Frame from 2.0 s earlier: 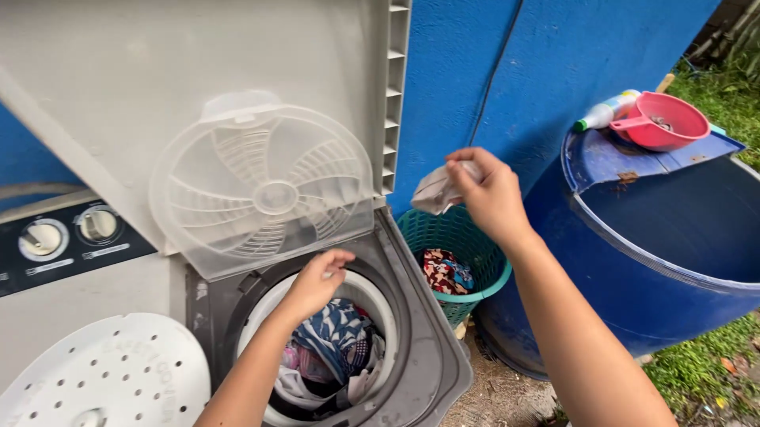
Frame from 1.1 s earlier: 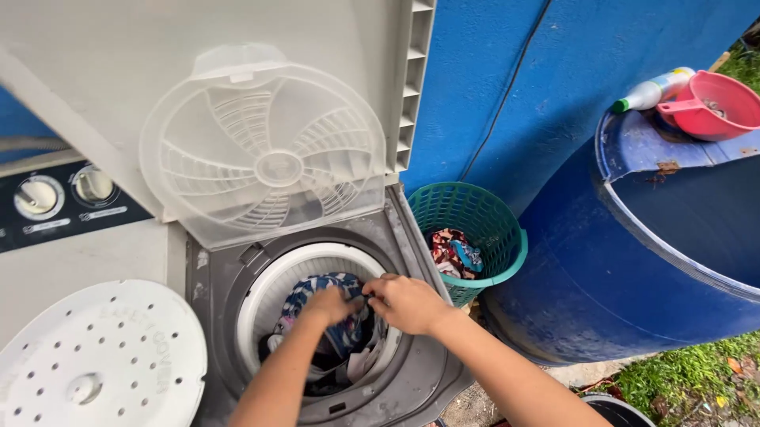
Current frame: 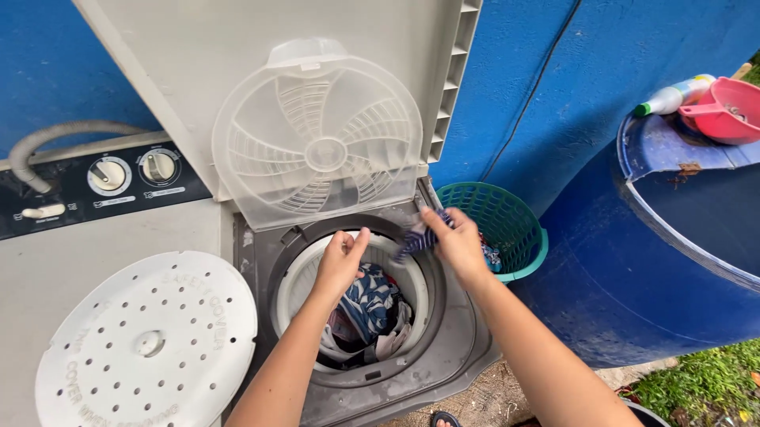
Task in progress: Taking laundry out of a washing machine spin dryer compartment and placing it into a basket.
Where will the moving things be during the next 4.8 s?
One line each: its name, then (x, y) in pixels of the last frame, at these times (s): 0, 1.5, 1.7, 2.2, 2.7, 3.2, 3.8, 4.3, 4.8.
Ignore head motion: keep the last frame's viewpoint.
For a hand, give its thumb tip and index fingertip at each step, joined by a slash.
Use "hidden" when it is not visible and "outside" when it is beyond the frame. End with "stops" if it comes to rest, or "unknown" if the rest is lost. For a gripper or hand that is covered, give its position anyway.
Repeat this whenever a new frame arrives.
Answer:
black and white patterned fleece garment: (341, 349) (359, 289) (371, 280) (371, 272) (409, 277) (361, 305) (386, 275) (355, 285) (349, 290)
left hand: (365, 231)/(356, 250) (381, 237)/(376, 208) (382, 258)/(350, 201) (339, 222)/(340, 215) (391, 286)/(379, 307) (356, 280)/(356, 261) (394, 260)/(378, 223) (337, 211)/(343, 219) (351, 219)/(355, 227)
right hand: (427, 211)/(424, 228) (380, 252)/(371, 241) (383, 221)/(372, 220) (402, 220)/(403, 265) (393, 239)/(402, 228) (370, 254)/(372, 239) (400, 199)/(397, 178) (356, 269)/(366, 206) (351, 272)/(369, 213)

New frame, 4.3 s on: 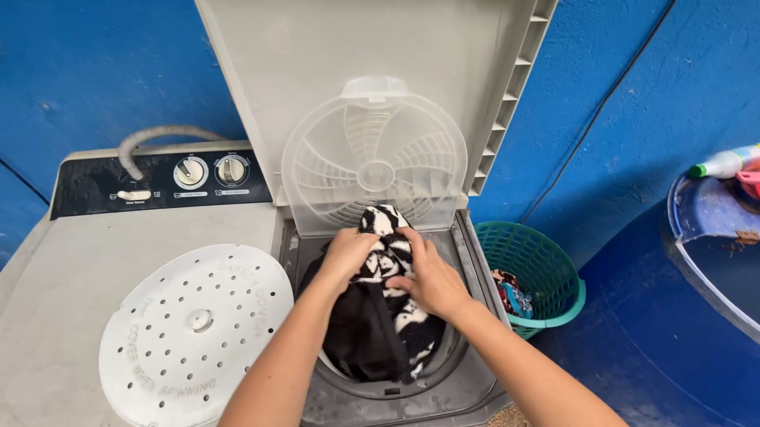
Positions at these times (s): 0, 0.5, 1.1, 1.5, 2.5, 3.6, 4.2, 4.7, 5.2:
black and white patterned fleece garment: (380, 302) (375, 306) (419, 260) (432, 261) (405, 277) (672, 127) (501, 260) stops
blue and white striped garment: (391, 350) (391, 350) (391, 350) (391, 350) (391, 350) (391, 350) (391, 350) (400, 294) (373, 229)
left hand: (372, 231)/(376, 239) (385, 240)/(387, 248) (363, 271)/(349, 235) (410, 255)/(407, 245) (415, 196)/(406, 174) (573, 172)/(573, 122) (379, 298)/(384, 293) (400, 301)/(391, 297) (403, 204)/(387, 185)
right hand: (383, 288)/(400, 229) (378, 289)/(401, 237) (490, 207)/(463, 200) (503, 189)/(452, 193) (433, 214)/(429, 201) outside (503, 251)/(506, 231) (434, 295)/(429, 284) (417, 241)/(423, 229)

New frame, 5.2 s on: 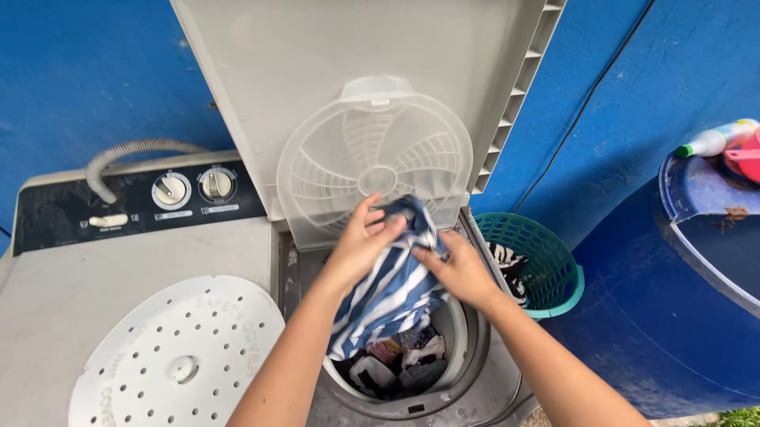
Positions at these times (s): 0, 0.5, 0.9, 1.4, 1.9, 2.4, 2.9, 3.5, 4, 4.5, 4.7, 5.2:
blue and white striped garment: (386, 285) (397, 317) (434, 348) (410, 352) (432, 375) outside hidden (459, 362) outside (410, 418) (423, 410) (443, 388)
left hand: (399, 220)/(378, 197) (382, 231)/(379, 219) (424, 260)/(403, 242) (347, 212)/(348, 216) (379, 214)/(388, 222) (339, 249)/(340, 210) (413, 286)/(410, 273) (367, 264)/(364, 250) (376, 274)/(397, 266) (348, 285)/(311, 332) (393, 278)/(401, 274) (410, 258)/(398, 238)
right hand: (417, 257)/(421, 242) (418, 286)/(440, 204) (465, 237)/(452, 239) (470, 237)/(459, 225) (424, 259)/(436, 221) (443, 267)/(449, 240) (356, 347)/(347, 327) (483, 252)/(496, 247) (390, 289)/(380, 270) (468, 203)/(441, 225) (422, 247)/(419, 222) (400, 283)/(422, 242)

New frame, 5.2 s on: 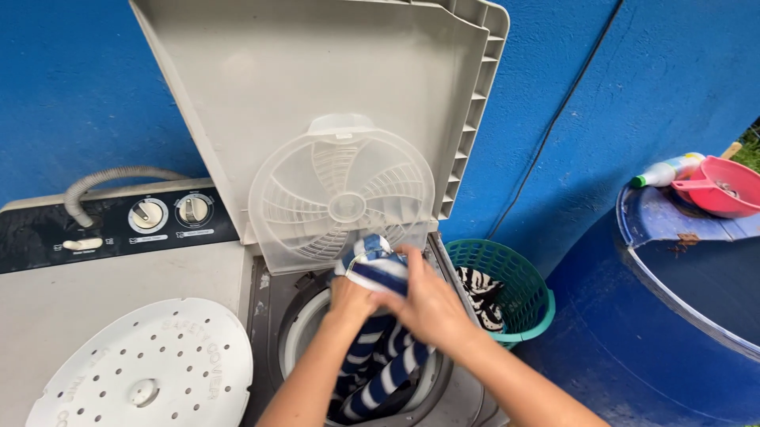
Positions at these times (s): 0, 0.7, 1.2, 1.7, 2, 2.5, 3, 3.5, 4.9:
blue and white striped garment: (380, 332) (399, 309) (371, 297) (406, 296) (408, 302) (441, 268) (564, 162) (537, 227) (480, 287)
pale pink sock: hidden hidden hidden hidden hidden (404, 372) (404, 372) (404, 372) (415, 277)
left hand: (391, 271)/(379, 253) (380, 266)/(384, 259) (317, 206)/(307, 193) (392, 325)/(356, 288) (327, 286)/(321, 265) (451, 247)/(406, 155) (525, 133)/(534, 106) (520, 205)/(511, 164) (404, 265)/(400, 253)
right hand: (378, 291)/(398, 254) (419, 211)/(397, 235) (424, 244)/(411, 248) (431, 213)/(402, 231) (470, 218)/(473, 241) (441, 220)/(430, 192) (584, 144)/(621, 74) (544, 207)/(562, 192) (427, 268)/(419, 253)

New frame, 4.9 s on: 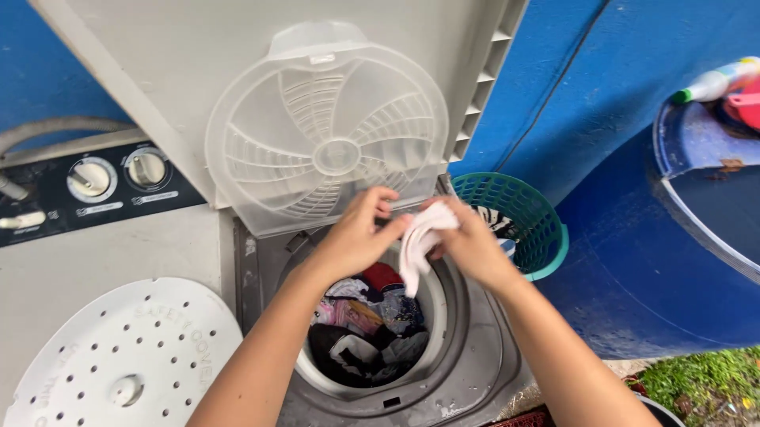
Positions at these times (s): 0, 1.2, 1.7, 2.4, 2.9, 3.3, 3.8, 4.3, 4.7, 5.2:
pale pink sock: (420, 241) (508, 254) hidden hidden hidden hidden hidden hidden hidden hidden
light blue-gray sock: (394, 308) (390, 303) (439, 241) (503, 255) (503, 255) (503, 255) (503, 255) hidden hidden hidden
black and white zebra-print fleece garment: (360, 353) (360, 353) (360, 353) (360, 353) (366, 341) (375, 323) (371, 297) (389, 302) (372, 352) (370, 325)
left hand: (406, 227)/(400, 210) (410, 279)/(407, 276) (423, 227)/(417, 215) (370, 280)/(359, 265) (347, 336)/(329, 323) (367, 296)/(362, 285) (349, 233)/(350, 221) (337, 228)/(323, 209) (404, 239)/(364, 207) (348, 218)/(323, 193)
right hand: (434, 226)/(424, 209) (408, 297)/(399, 249) (468, 211)/(465, 194) (507, 188)/(516, 159) (398, 266)/(394, 259) (401, 278)/(398, 265) (380, 276)/(376, 231) (397, 167)/(388, 173) (385, 173)/(378, 182) (410, 213)/(411, 204)

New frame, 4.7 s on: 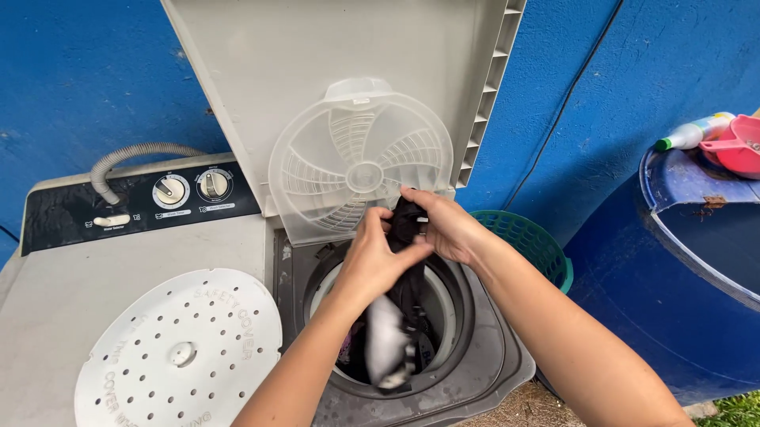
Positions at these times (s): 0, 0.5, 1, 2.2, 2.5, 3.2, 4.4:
black and white zebra-print fleece garment: (395, 302) (396, 289) (396, 304) (403, 301) (426, 302) (427, 281) (417, 280)
left hand: (420, 239)/(388, 217) (376, 220)/(357, 203) (323, 232)/(315, 213) (347, 239)/(320, 186) (404, 225)/(414, 237) (398, 232)/(396, 234) (384, 257)/(369, 219)
right hand: (406, 189)/(399, 200) (425, 225)/(426, 223) (428, 230)/(424, 229) (432, 228)/(433, 229) (416, 204)/(407, 214) (436, 180)/(428, 190) (415, 197)/(389, 217)

